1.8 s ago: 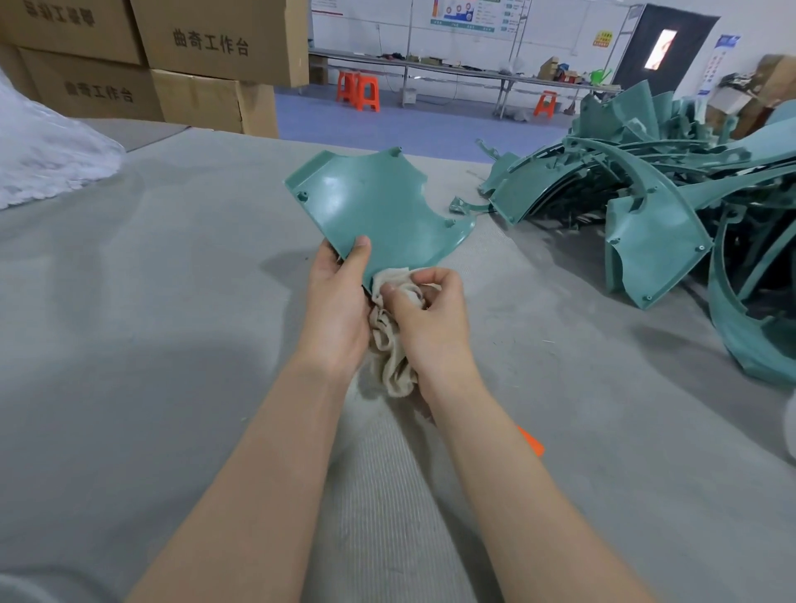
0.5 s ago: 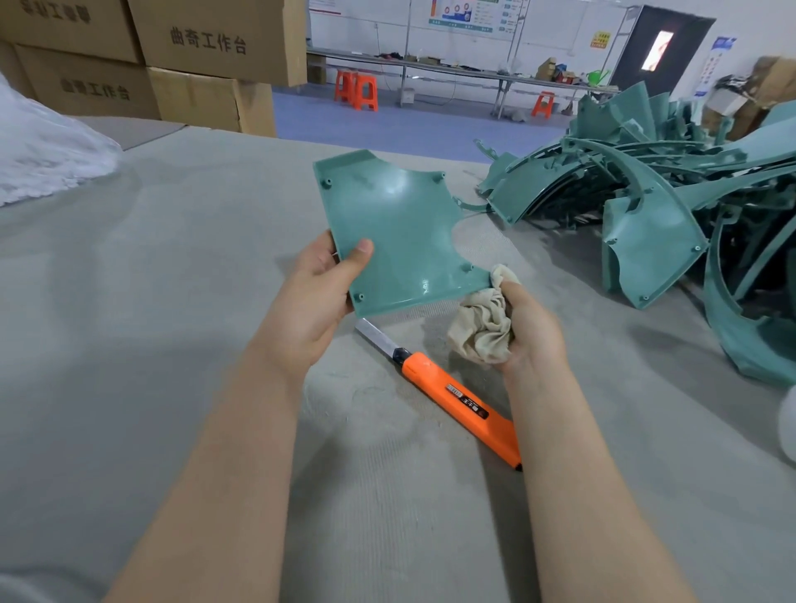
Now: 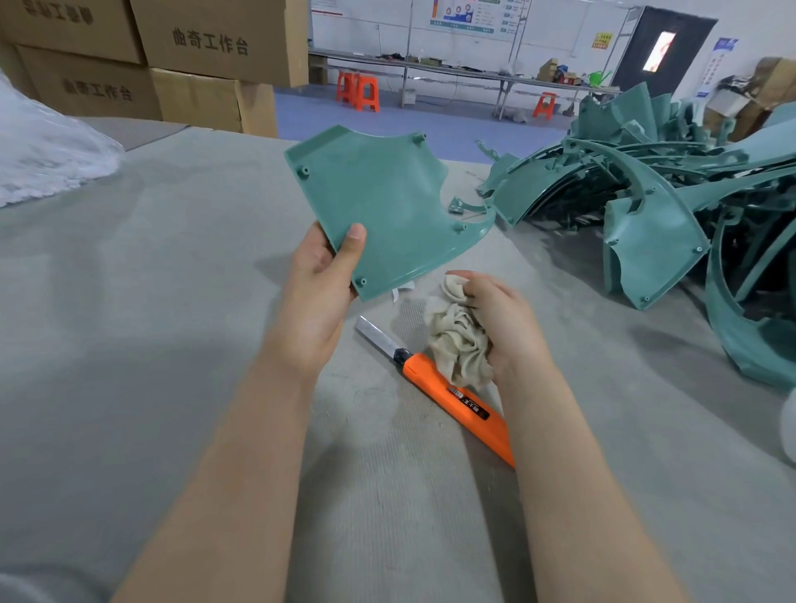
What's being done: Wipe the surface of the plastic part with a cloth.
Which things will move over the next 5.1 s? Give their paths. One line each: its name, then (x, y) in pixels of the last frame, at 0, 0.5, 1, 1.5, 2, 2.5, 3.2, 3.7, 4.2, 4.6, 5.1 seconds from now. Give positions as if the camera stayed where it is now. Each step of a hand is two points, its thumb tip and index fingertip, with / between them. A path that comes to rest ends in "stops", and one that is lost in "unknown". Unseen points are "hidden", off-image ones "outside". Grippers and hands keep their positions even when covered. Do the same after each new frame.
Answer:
green plastic part with long curved arm: (379, 208) (386, 207) (403, 211) (397, 225) (393, 213) (404, 234) (454, 260) (454, 260) (418, 281) (411, 277) (410, 284)
crumpled beige cloth: (458, 333) (445, 327) (435, 336) (470, 322) (421, 327) (481, 326) (482, 324) (499, 359) (535, 308) (452, 277) (450, 252)
left hand: (359, 225)/(367, 200) (366, 228)/(375, 206) (384, 234)/(393, 211) (374, 235)/(385, 212) (377, 235)/(385, 216) (374, 245)/(387, 225) (406, 280)/(442, 253) (418, 294)/(420, 263) (387, 261)/(396, 247) (410, 254)/(433, 252) (387, 249)/(415, 247)
right hand: (461, 290)/(445, 280) (437, 271)/(445, 272) (425, 276)/(428, 284) (477, 279)/(466, 283) (424, 278)/(421, 286) (493, 271)/(478, 276) (526, 225)/(449, 249) (486, 296)/(478, 291) (588, 233)/(529, 256) (474, 241)/(488, 231) (451, 269)/(455, 240)

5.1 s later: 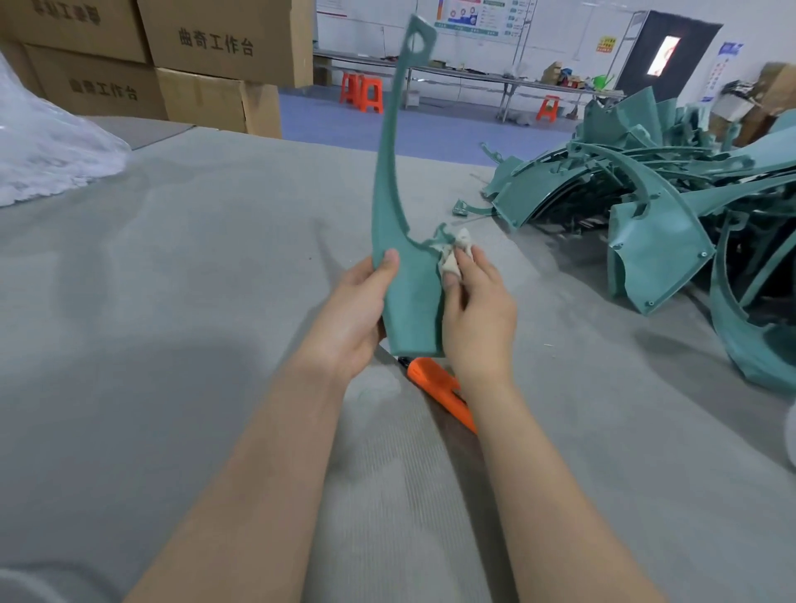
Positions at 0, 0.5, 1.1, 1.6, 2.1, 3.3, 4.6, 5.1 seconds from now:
green plastic part with long curved arm: (415, 286) (397, 249) (385, 230) (376, 241) (389, 227) (435, 290) (420, 277) (408, 262)
crumpled beige cloth: (455, 255) (411, 257) (386, 252) (441, 263) (430, 289) (510, 284) (485, 297) (474, 285)
left hand: (393, 251)/(420, 249) (389, 250)/(413, 249) (341, 229)/(368, 220) (338, 228)/(364, 216) (360, 236)/(374, 218) (411, 288)/(419, 267) (391, 275)/(398, 260) (379, 263)/(383, 247)
right hand: (456, 272)/(460, 243) (412, 283)/(411, 253) (392, 276)/(386, 244) (441, 280)/(444, 256) (439, 260)/(409, 258) (516, 259)/(492, 271) (472, 265)/(457, 269) (469, 250)/(441, 264)

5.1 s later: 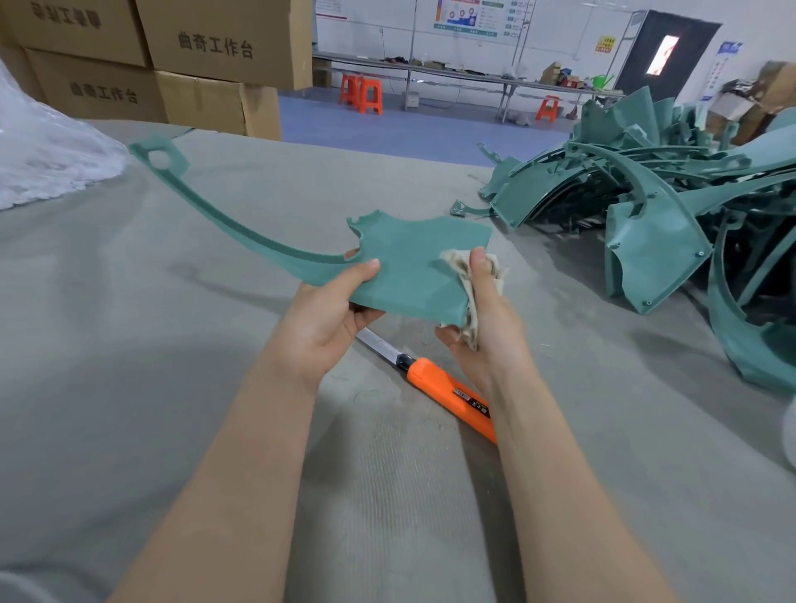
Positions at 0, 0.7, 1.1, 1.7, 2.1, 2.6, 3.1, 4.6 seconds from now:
green plastic part with long curved arm: (404, 264) (367, 245) (361, 245) (378, 260) (388, 247) (445, 261) (336, 239) (324, 214)
crumpled beige cloth: (470, 286) (499, 302) (463, 302) (446, 302) (495, 302) (497, 293) (439, 306) (423, 335)
left hand: (375, 264)/(379, 248) (341, 247)/(337, 228) (335, 247)/(331, 224) (365, 264)/(363, 243) (377, 252)/(371, 228) (397, 242)/(431, 260) (358, 263)/(361, 255) (347, 244)/(342, 232)
right hand: (465, 251)/(436, 265) (495, 286)/(488, 283) (460, 286)/(455, 283) (441, 281)/(432, 283) (499, 284)/(497, 282) (479, 287)/(481, 280) (435, 274)/(424, 291) (398, 321)/(395, 318)

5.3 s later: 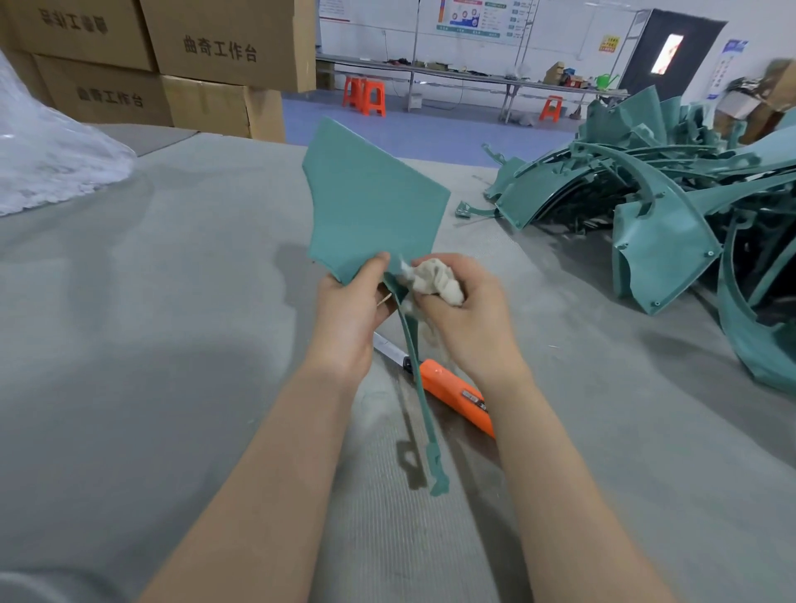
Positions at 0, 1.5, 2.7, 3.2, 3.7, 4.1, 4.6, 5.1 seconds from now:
green plastic part with long curved arm: (371, 214) (378, 218) (382, 230) (420, 253) (429, 272) (347, 235) (368, 206) (380, 230)
crumpled beige cloth: (433, 281) (424, 303) (437, 290) (469, 267) (500, 274) (435, 306) (441, 312) (480, 297)
left hand: (387, 256)/(386, 242) (386, 257)/(386, 246) (391, 258)/(402, 253) (413, 270)/(429, 273) (416, 282)/(430, 289) (340, 241)/(358, 246) (337, 221)/(356, 215) (393, 258)/(394, 249)
right hand: (416, 301)/(412, 269) (403, 304)/(408, 297) (421, 279)/(426, 274) (452, 274)/(460, 266) (492, 269)/(497, 269) (420, 302)/(416, 299) (420, 320)/(422, 306) (474, 301)/(471, 301)

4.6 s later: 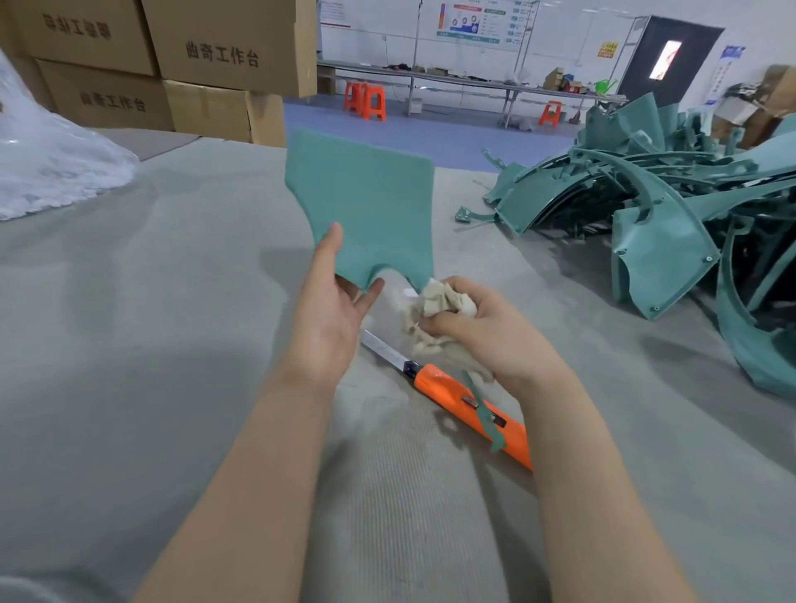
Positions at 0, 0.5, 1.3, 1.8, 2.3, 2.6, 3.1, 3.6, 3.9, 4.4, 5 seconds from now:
green plastic part with long curved arm: (369, 211) (381, 236) (427, 233) (433, 232) (476, 246) (424, 234) (499, 247) (414, 351) (426, 370) (453, 429) (447, 431)
crumpled beige cloth: (442, 317) (480, 302) (464, 285) (473, 290) (501, 285) (461, 292) (513, 284) (455, 298) (441, 300) (516, 312) (509, 314)
orange utility knife: (464, 404) (464, 404) (464, 404) (464, 404) (464, 404) (464, 404) (464, 404) (464, 404) (464, 404) (527, 504) (511, 500)
left hand: (338, 226)/(357, 220) (394, 263)/(395, 254) (437, 268)/(439, 271) (442, 264)/(445, 270) (473, 278)/(472, 272) (434, 265)/(441, 271) (485, 279)/(503, 286) (407, 243)/(450, 302) (428, 337)/(450, 311) (455, 383)/(457, 378) (449, 365)/(458, 367)
right hand: (421, 324)/(422, 311) (474, 306)/(471, 306) (452, 284)/(444, 290) (485, 264)/(463, 269) (494, 276)/(477, 278) (443, 291)/(428, 277) (497, 269)/(491, 264) (445, 280)/(443, 309) (431, 286)/(442, 310) (523, 281)/(510, 297) (514, 282)/(503, 298)

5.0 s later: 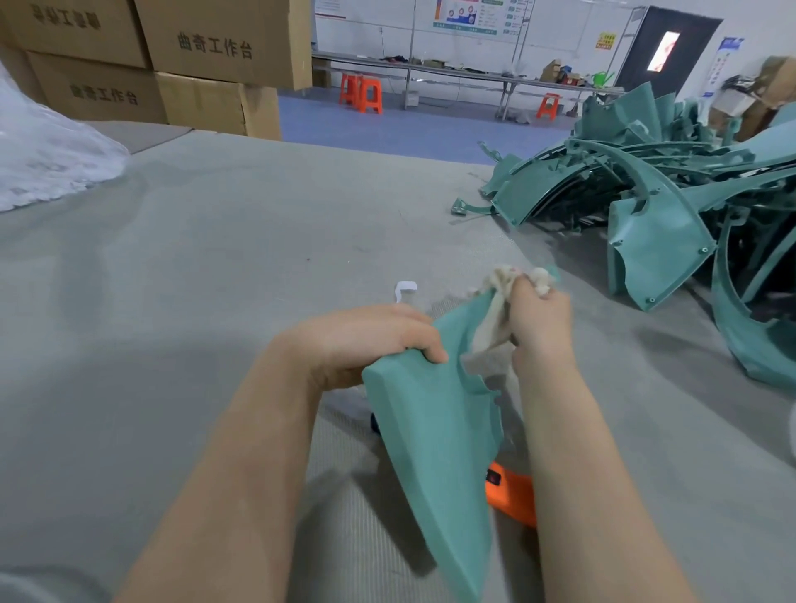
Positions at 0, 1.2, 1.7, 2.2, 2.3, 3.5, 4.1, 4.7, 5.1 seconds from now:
green plastic part with long curved arm: (442, 423) (400, 349) (394, 336) (407, 334) (407, 337) (406, 327) (407, 347) (404, 339) (410, 339)
crumpled beige cloth: (504, 306) (453, 285) (446, 286) (478, 283) (460, 278) (487, 276) (450, 284) (450, 287) (471, 279)
orange utility knife: (504, 490) (431, 460) stops
left hand: (443, 357)/(452, 358) (396, 277)/(408, 286) (384, 265)/(395, 272) (389, 266)/(403, 276) (386, 268)/(400, 279) (382, 262)/(394, 266) (393, 273)/(407, 285) stops
right hand: (509, 274)/(498, 289) (438, 291)/(419, 277) (444, 295)/(429, 280) (475, 255)/(456, 266) (451, 264)/(448, 256) (480, 275)/(468, 271) (452, 291)/(436, 278) (442, 293)/(434, 280) (467, 284)/(449, 297)

